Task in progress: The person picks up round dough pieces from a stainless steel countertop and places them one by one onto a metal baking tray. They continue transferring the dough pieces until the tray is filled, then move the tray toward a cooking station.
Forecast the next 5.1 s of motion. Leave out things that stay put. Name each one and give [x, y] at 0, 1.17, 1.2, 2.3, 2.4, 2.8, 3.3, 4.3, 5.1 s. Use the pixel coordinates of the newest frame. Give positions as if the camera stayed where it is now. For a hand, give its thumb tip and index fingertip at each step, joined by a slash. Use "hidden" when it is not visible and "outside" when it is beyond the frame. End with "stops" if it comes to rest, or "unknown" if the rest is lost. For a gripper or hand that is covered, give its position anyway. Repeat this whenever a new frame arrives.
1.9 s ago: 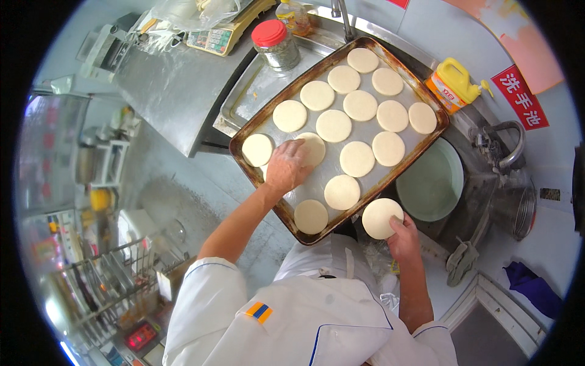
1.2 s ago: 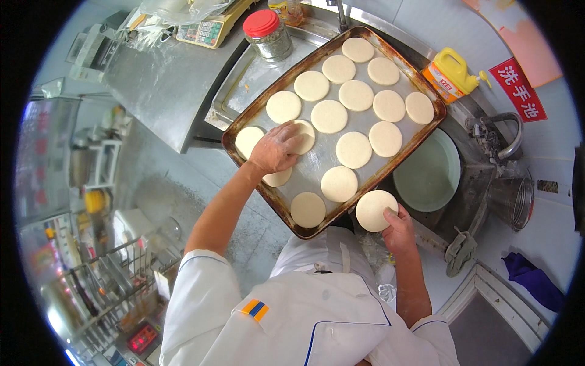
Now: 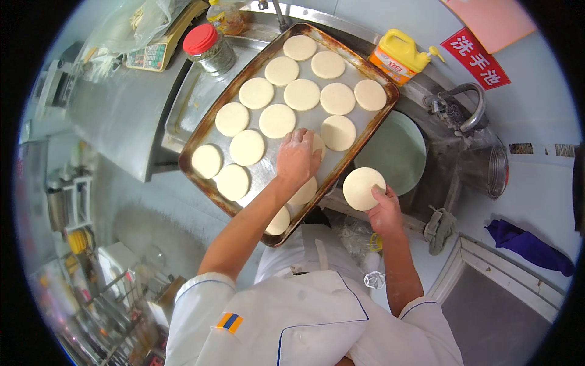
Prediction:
round dough piece: [364, 188] [373, 190] [372, 190] [364, 189] [360, 187] [326, 173] [320, 176] [269, 181] [266, 180]
left hand: [317, 151]/[311, 132] [325, 125]/[322, 115] [318, 125]/[316, 114] [294, 145]/[296, 136] [285, 160]/[285, 152] [286, 184]/[286, 177] [282, 177]/[283, 168] [248, 194]/[247, 176] [237, 190]/[239, 175]
right hand: [375, 187]/[370, 178] [383, 189]/[377, 178] [384, 189]/[378, 178] [375, 187]/[369, 177] [372, 183]/[365, 174] [340, 168]/[333, 158] [334, 169]/[328, 160] [277, 177]/[276, 169] [278, 175]/[279, 160]

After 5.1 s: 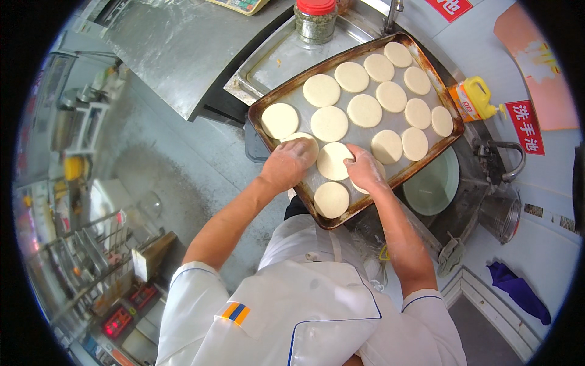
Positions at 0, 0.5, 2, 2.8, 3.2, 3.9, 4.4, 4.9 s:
left hand: [303, 161]/[310, 147] [278, 131]/[282, 113] [302, 165]/[311, 151] [306, 96]/[302, 88] [324, 58]/[316, 55] [369, 78]/[383, 68] [369, 84]/[385, 77] [370, 81]/[383, 74]
right hand: [346, 160]/[349, 147] [347, 158]/[347, 144] [364, 155]/[364, 147] [406, 181]/[403, 180] [404, 177]/[401, 179] [404, 196]/[402, 197] [398, 206]/[395, 207] [397, 206]/[395, 206]

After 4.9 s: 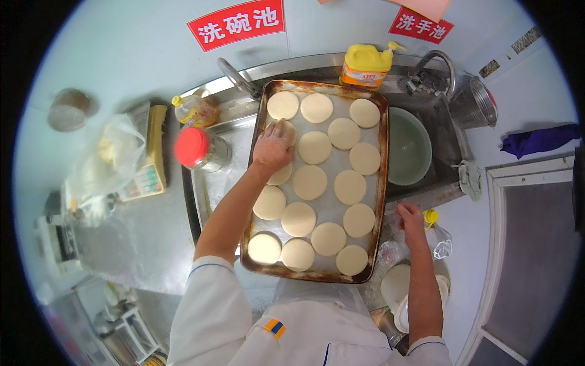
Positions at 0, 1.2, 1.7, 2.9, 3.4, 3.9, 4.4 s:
metal baking tray: [315, 181] [315, 183] [314, 182] [311, 185] [316, 194] [329, 243] [386, 281]
round dough piece: [314, 147] [311, 148] [307, 147] [430, 263] stops
left hand: [290, 148]/[291, 131] [308, 170]/[308, 152] [325, 171]/[318, 147] [241, 180]/[239, 180] [239, 181]/[239, 180] [234, 212]/[236, 207] [324, 225]/[322, 222]
right hand: [400, 206]/[399, 206] [382, 194]/[382, 195] [389, 201]/[388, 202] [374, 193]/[376, 192] [375, 201]/[378, 201] [380, 260]/[385, 255] [410, 320]/[411, 319]

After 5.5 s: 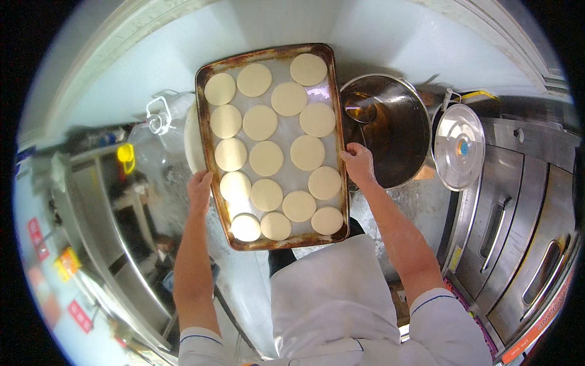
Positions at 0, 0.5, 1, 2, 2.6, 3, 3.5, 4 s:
long metal ladle: [361, 124] [361, 124] [363, 130] [373, 131] [388, 150] [395, 161] [402, 171] [393, 180]
left hand: [209, 174]/[211, 172] [205, 191]/[201, 188] [268, 322]/[266, 326] [287, 315]/[283, 312] [267, 318]/[265, 316] [259, 322]/[258, 319] [250, 325]/[250, 325] [256, 327]/[256, 326]
right hand: [340, 154]/[346, 148] [380, 173]/[386, 177] [365, 172]/[365, 181] [362, 209]/[365, 215] [375, 238]/[380, 242] [380, 253]/[385, 257] [386, 270]/[392, 273] [386, 279]/[390, 281]

